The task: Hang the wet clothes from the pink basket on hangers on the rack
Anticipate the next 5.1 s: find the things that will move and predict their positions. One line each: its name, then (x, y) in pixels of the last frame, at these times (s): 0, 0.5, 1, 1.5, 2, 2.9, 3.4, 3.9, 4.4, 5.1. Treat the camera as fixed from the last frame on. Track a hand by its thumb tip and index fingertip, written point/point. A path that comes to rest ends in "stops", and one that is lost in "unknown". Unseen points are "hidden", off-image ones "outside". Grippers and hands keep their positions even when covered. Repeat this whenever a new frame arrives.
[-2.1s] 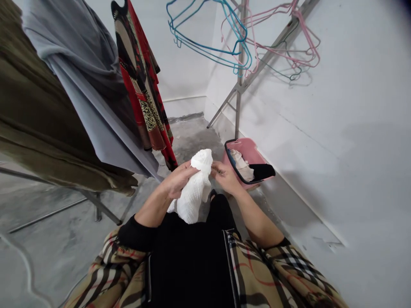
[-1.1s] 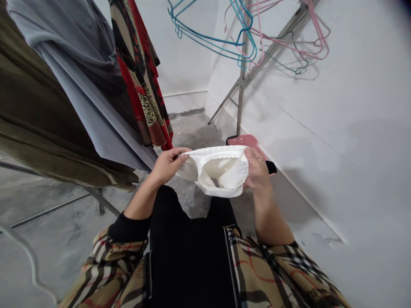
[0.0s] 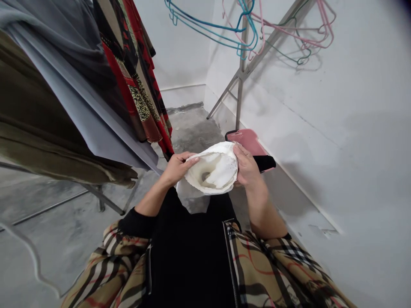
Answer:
white knit top: (211, 171) (223, 171) (217, 173) (215, 175) (204, 173) (194, 179) (170, 182) (169, 179) (177, 173) (192, 185)
dark teal hanger: (209, 12) (209, 12) (209, 12) (209, 12) (209, 12) (209, 12) outside hidden (236, 168) (229, 194)
left hand: (199, 159)/(201, 159) (210, 168)/(209, 163) (213, 167)/(208, 168) (199, 158)/(201, 158) (186, 151)/(189, 149) (184, 153)/(181, 158) (174, 157)/(170, 163) (167, 153)/(169, 154) (176, 142)/(176, 147) (192, 151)/(192, 154)
right hand: (233, 146)/(229, 145) (232, 148)/(227, 147) (232, 148)/(226, 149) (227, 155)/(223, 151) (233, 174)/(225, 160) (242, 110)/(238, 111) outside (237, 13)/(227, 28) (248, 170)/(239, 168) (229, 182)/(219, 180)

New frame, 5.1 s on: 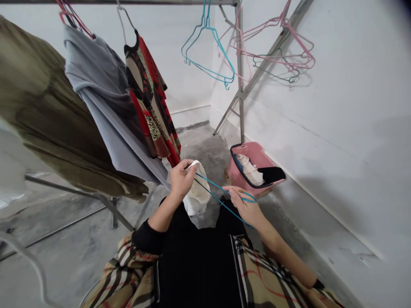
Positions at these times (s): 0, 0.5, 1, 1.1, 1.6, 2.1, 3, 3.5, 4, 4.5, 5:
white knit top: (197, 195) (208, 196) (201, 189) (198, 189) (196, 188) (200, 186) (210, 187) (213, 188) (223, 188) (228, 183) (219, 129)
dark teal hanger: (225, 197) (226, 183) (228, 172) (230, 171) (224, 168) (211, 171) (211, 169) (210, 169) (221, 166) (232, 151) (198, 47)
left hand: (197, 164)/(197, 166) (210, 177)/(213, 167) (201, 167)/(203, 163) (202, 167)/(204, 162) (192, 164)/(194, 159) (183, 169)/(183, 165) (185, 170)/(187, 167) (183, 169)/(185, 167) (183, 171)/(184, 164) (169, 165)/(170, 162) (180, 203)/(180, 197)

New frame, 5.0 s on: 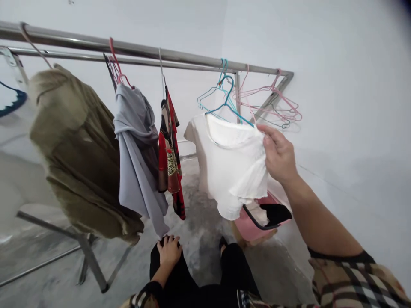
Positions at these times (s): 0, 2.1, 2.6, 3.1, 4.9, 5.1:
white knit top: (228, 164) (198, 134) stops
cream lace blouse: (257, 212) (257, 212) (253, 202) hidden (217, 208) (213, 211)
dark teal hanger: (227, 110) hidden hidden hidden (192, 83) (192, 83)
left hand: (179, 247)/(179, 238) (191, 237)/(189, 237) (192, 237)/(189, 239) (197, 232)/(195, 231) unknown
right hand: (266, 137)/(256, 127) (240, 201)/(242, 200) (251, 197)/(251, 199) unknown

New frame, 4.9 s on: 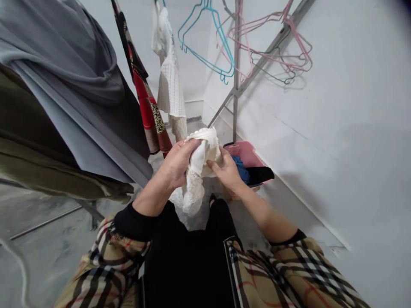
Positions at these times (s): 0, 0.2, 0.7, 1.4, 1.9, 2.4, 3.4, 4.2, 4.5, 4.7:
cream lace blouse: (198, 171) (192, 174) (216, 165) (188, 182) (174, 203) (167, 203) (172, 200) (184, 193) (187, 195) (192, 196)
light blue hanger: (206, 41) (206, 41) (206, 41) (206, 41) (206, 38) (216, 55) (244, 100) (234, 199) (229, 199) (222, 199)
right hand: (210, 161)/(212, 145) (233, 150)/(226, 140) (262, 133)/(247, 123) (235, 100)/(232, 101) (235, 63)/(232, 58) unknown

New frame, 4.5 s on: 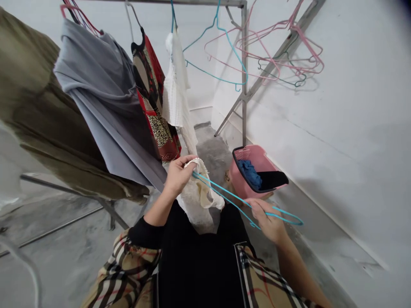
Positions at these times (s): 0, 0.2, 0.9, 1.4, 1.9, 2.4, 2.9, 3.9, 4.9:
cream lace blouse: (201, 197) (206, 198) (215, 197) (210, 191) (209, 192) (213, 192) (215, 194) (224, 199) hidden
light blue hanger: (241, 202) (234, 202) (234, 187) (231, 166) (210, 171) (200, 165) (198, 167) (214, 168) hidden
left hand: (196, 163)/(198, 158) (201, 172)/(207, 165) (217, 181)/(221, 174) (208, 171)/(208, 164) (188, 171)/(190, 166) (178, 166)/(179, 161) (174, 169)/(177, 164) (194, 171)/(197, 167) (175, 201)/(176, 199)
right hand: (252, 204)/(242, 204) (239, 196)/(230, 199) (237, 178)/(230, 183) (228, 190)/(232, 188) (245, 186)/(245, 182) (252, 186)/(248, 179) (256, 186)/(250, 178) (263, 177)/(257, 182) unknown

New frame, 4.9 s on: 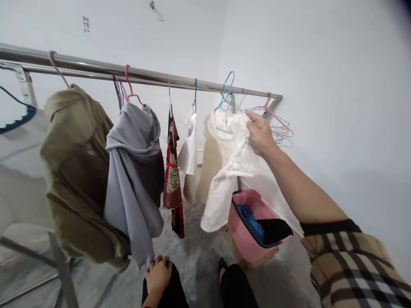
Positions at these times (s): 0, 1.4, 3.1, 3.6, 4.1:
blue buttoned garment: (250, 222) (247, 218) (212, 246) (223, 244) (234, 241)
left hand: (168, 262)/(169, 259) (176, 253)/(172, 255) unknown

